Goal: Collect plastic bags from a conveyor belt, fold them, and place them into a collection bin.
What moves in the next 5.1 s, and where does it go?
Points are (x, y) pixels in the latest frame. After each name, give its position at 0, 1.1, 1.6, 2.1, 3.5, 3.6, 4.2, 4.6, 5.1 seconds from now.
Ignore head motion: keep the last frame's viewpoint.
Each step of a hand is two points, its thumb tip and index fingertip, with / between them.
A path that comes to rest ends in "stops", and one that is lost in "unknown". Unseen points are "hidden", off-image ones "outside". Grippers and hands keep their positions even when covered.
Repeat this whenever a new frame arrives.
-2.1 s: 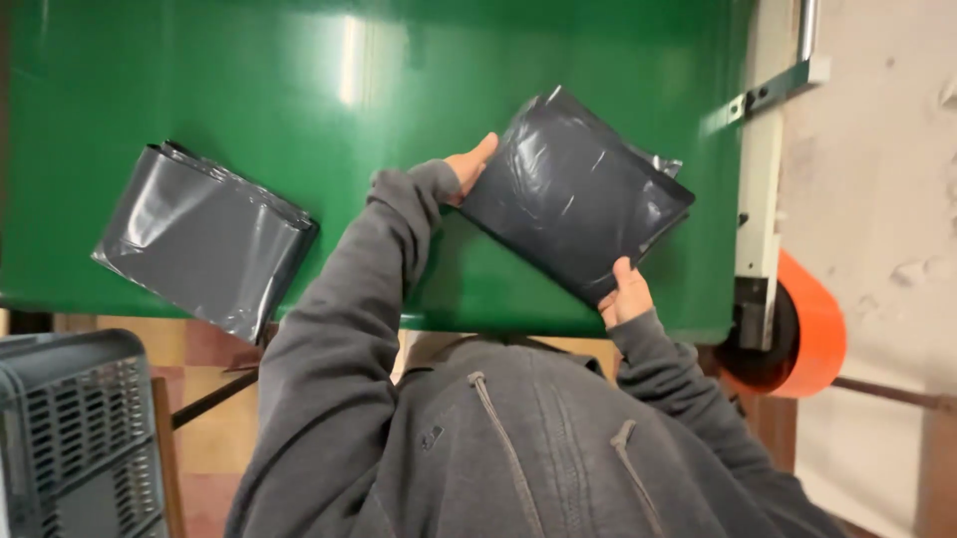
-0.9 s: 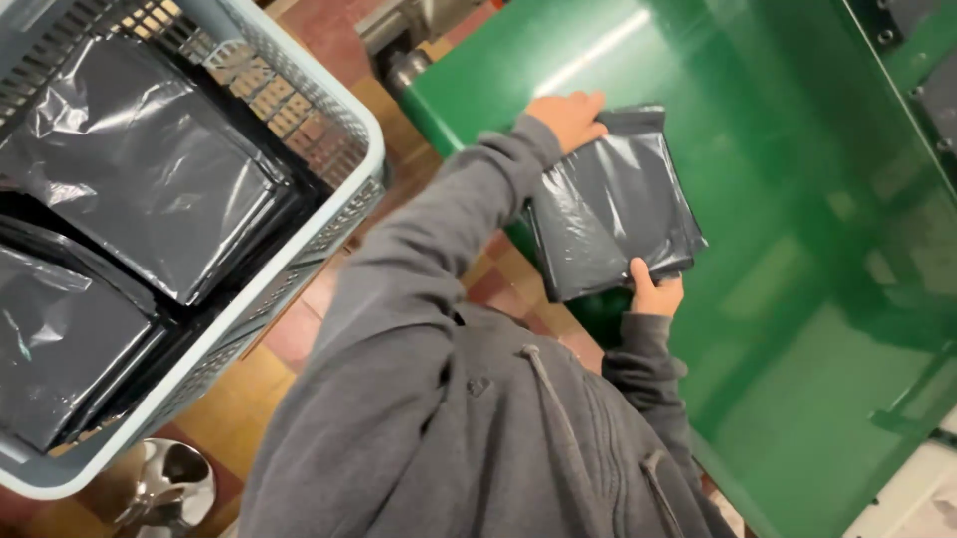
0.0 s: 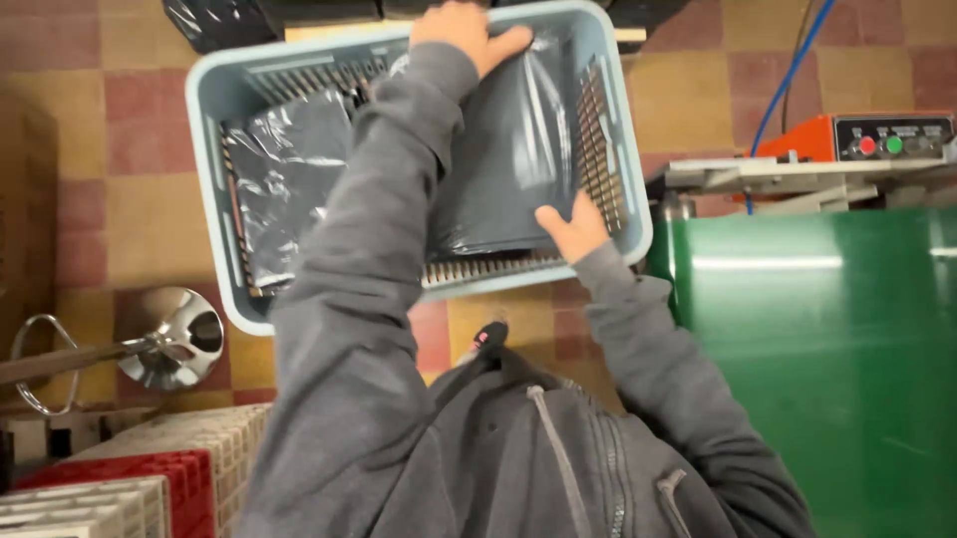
black plastic bag bundle: (501, 149) (455, 61) stops
black plastic bag bundle: hidden hidden hidden hidden (949, 344) outside outside outside outside
black plastic bag bundle: hidden hidden outside outside (896, 494) (887, 506) outside stops
left hand: (530, 34)/(490, 26) (599, 89)/(575, 82) (785, 345)/(750, 341) (731, 352)/(719, 350) (629, 271)/(604, 264) (601, 307)/(613, 298) outside (797, 163)/(767, 150) outside
right hand: (547, 215)/(554, 184) (802, 353)/(788, 347) (761, 474)/(755, 501) (737, 451)/(743, 476) outside outside outside (857, 406)/(865, 400) outside

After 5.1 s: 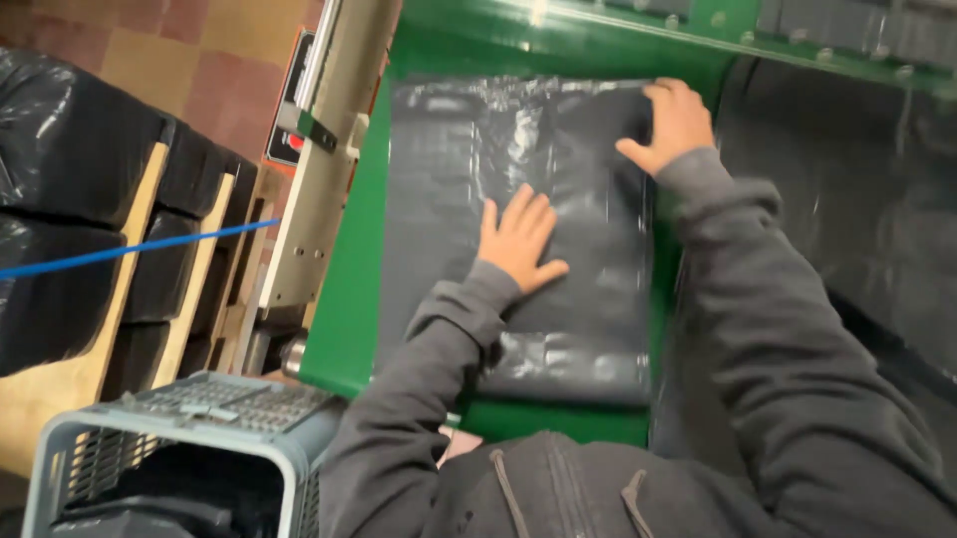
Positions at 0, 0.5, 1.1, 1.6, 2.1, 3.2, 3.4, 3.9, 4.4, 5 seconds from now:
black plastic bag bundle: (520, 239) (530, 257) (568, 355) (607, 382) (512, 383) (446, 346) stops
black plastic bag bundle: (837, 239) (837, 239) (837, 239) (837, 239) (837, 239) (767, 207) (762, 217) (733, 263) (760, 318) (786, 336)
left hand: (561, 268)/(546, 210) (416, 186)/(474, 198) (460, 343)/(432, 316) (563, 433)/(541, 413) (454, 347)/(436, 341) (619, 307)/(598, 288) (622, 318)/(606, 308) (750, 228)/(754, 218) (585, 193)/(624, 216) (684, 406)/(713, 380)
right hand: (626, 146)/(649, 93) (615, 182)/(617, 163) (640, 409)/(628, 395) (566, 453)/(550, 423) (607, 490)/(581, 473) (928, 79)/(950, 55) (905, 70)/(921, 52) (842, 148)/(855, 115) (904, 415)/(891, 402) (724, 441)/(749, 395)

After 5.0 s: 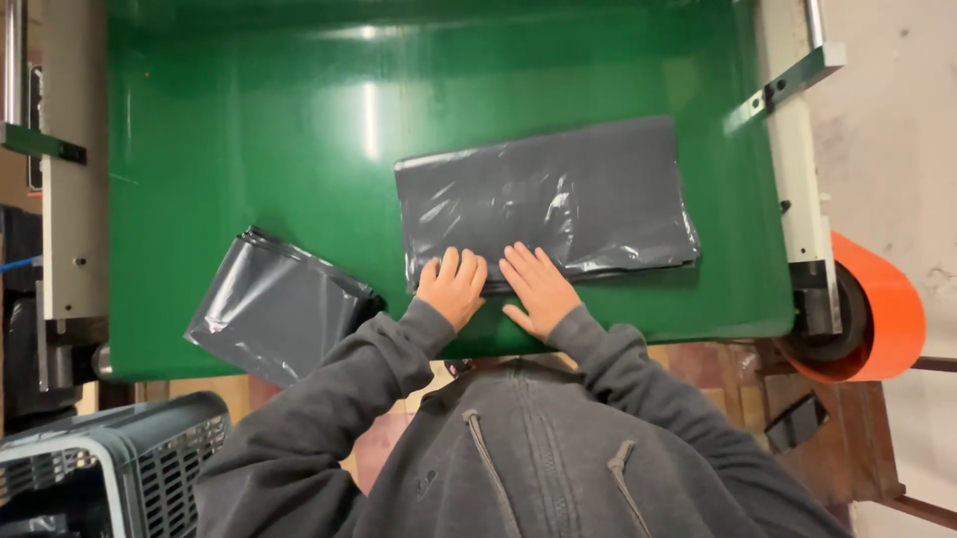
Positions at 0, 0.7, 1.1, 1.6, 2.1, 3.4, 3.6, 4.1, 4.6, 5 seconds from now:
black plastic bag bundle: (281, 309) (281, 309) (281, 309) (368, 316) (444, 411) outside hidden hidden hidden hidden
black plastic bag bundle: (546, 206) (588, 235) (623, 278) (304, 353) (392, 454) outside outside stops
left hand: (478, 293)/(479, 259) (539, 201)/(512, 222) (554, 266)/(542, 258) (272, 311)/(246, 305) (354, 438)/(334, 426) outside outside (276, 441)/(282, 434) (301, 399)/(311, 402) (290, 412)/(301, 412)
right hand: (500, 306)/(499, 259) (650, 280)/(622, 282) (659, 305)/(663, 298) (410, 338)/(415, 319) (476, 383)/(450, 356) outside outside (520, 394)/(513, 386) (553, 399)/(553, 388) (549, 405)/(549, 393)

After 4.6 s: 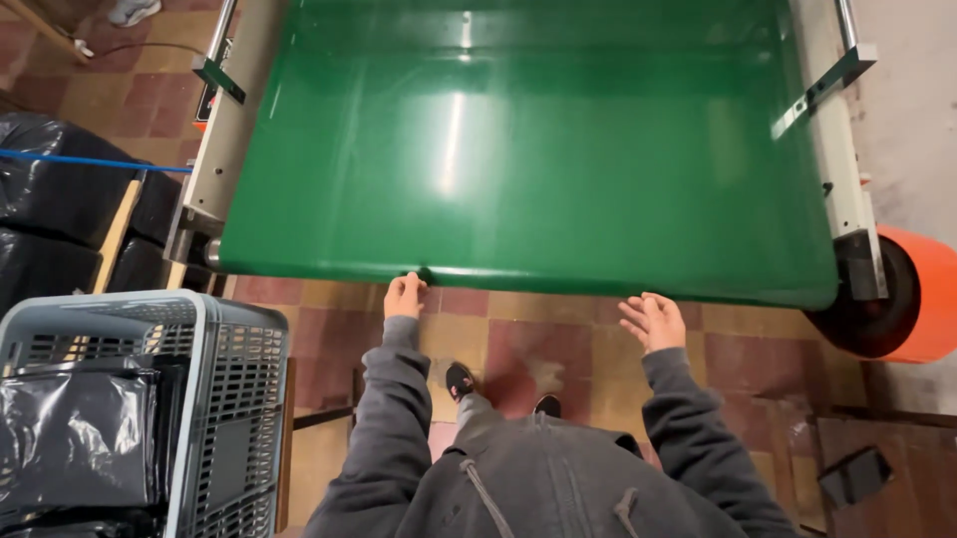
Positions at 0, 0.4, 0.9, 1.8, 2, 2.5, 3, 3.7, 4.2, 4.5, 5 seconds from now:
black plastic bag bundle: hidden (421, 106) (421, 106) outside outside (464, 48) (494, 95) (483, 82) (472, 116) (479, 140) (500, 202)
black plastic bag bundle: hidden (626, 34) (626, 34) outside outside stops
left hand: (416, 272)/(420, 281) (405, 280)/(410, 287) (377, 289)/(393, 293) (359, 169)/(362, 174) outside (372, 168)/(361, 179) (385, 151)/(376, 158) (461, 94)/(460, 85) (348, 79)/(399, 104) (390, 191)/(374, 170) (461, 231)/(452, 243)
right hand: (652, 298)/(650, 295) (651, 299)/(648, 294) (662, 299)/(642, 295) (739, 88)/(711, 72) (553, 145)/(543, 116) (560, 169)/(562, 169) (583, 177)/(594, 187) (553, 48)/(557, 28) (529, 173)/(515, 159) (524, 202)/(513, 193) (477, 274)/(464, 249)

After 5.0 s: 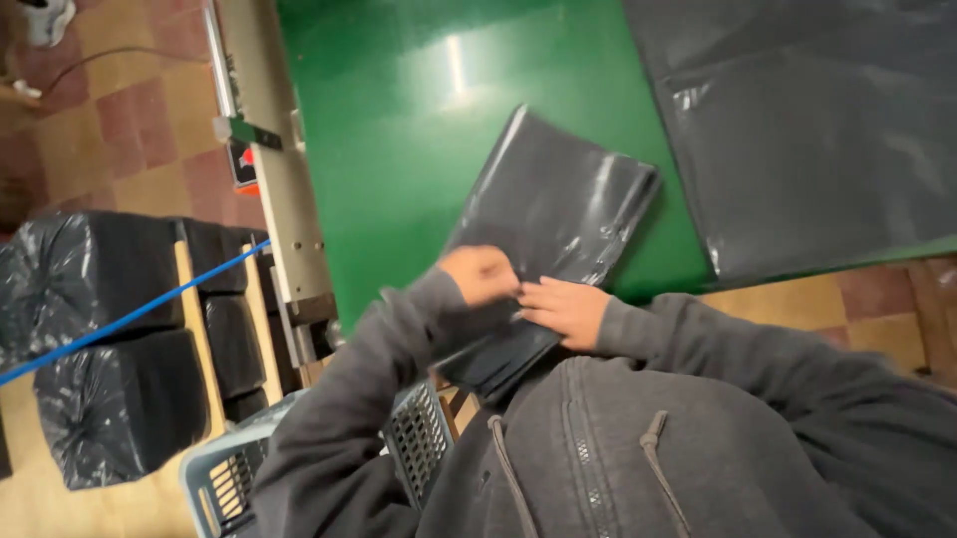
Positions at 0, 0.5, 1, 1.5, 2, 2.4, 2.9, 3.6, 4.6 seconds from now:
black plastic bag bundle: (546, 239) (489, 240) (435, 200) stops
black plastic bag bundle: (808, 127) (808, 127) (741, 39) outside outside outside outside (768, 0) outside
left hand: (512, 285)/(506, 290) (432, 242)/(418, 240) (626, 98)/(609, 43) (485, 22)/(500, 26) (582, 143)/(570, 154) (699, 5)/outside (490, 30)/(552, 10) (711, 150)/(701, 148) outside
right hand: (546, 329)/(523, 306) (647, 200)/(634, 188) (848, 28)/outside outside outside outside outside (792, 124)/(753, 81) (907, 50)/(903, 49)

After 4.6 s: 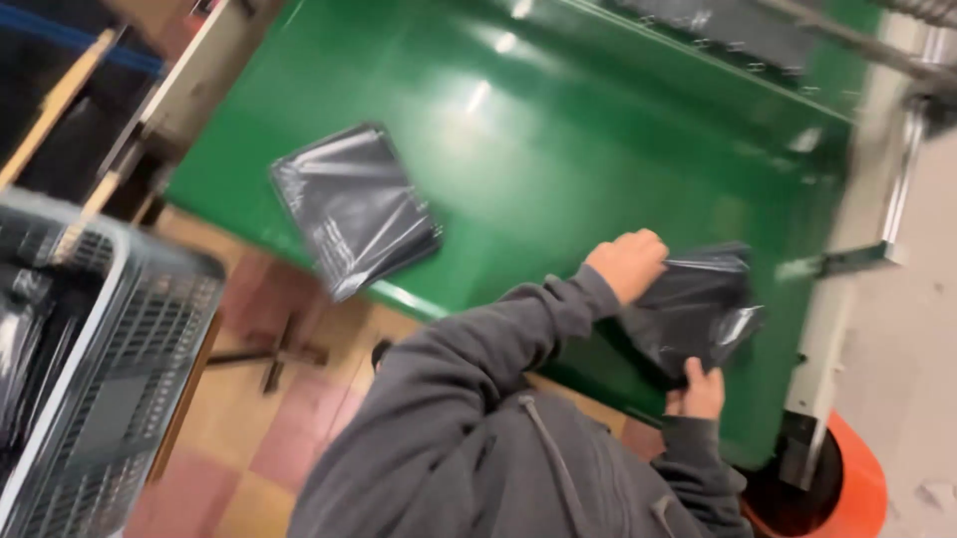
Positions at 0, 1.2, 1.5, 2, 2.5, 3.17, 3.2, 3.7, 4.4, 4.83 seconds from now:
black plastic bag bundle: (356, 209) (395, 342) (55, 379) (88, 393) hidden hidden hidden hidden hidden hidden
black plastic bag bundle: (691, 311) (388, 332) (28, 371) (61, 385) outside stops
black plastic bag bundle: hidden hidden hidden hidden hidden (424, 15) (424, 15) (424, 15) (362, 210) (393, 199)
black plastic bag bundle: hidden hidden hidden hidden hidden (672, 111) (672, 111) (672, 111) (604, 310) (665, 252)
left hand: (655, 268)/(651, 255) (376, 305)/(362, 275) outside outside (3, 317)/outside (370, 386)/(351, 390) (370, 388)/(350, 391) (338, 353)/(335, 349) (272, 317)/(279, 323) (304, 261)/(313, 249)
right hand: (696, 362)/(695, 360) (468, 343)/(465, 321) (138, 370)/(133, 345) (128, 364)/(136, 331) (366, 344)/(358, 342) (545, 436)/(534, 430) (546, 438)/(534, 432) (535, 452)/(533, 440) (549, 456)/(549, 449) (724, 362)/(709, 294)

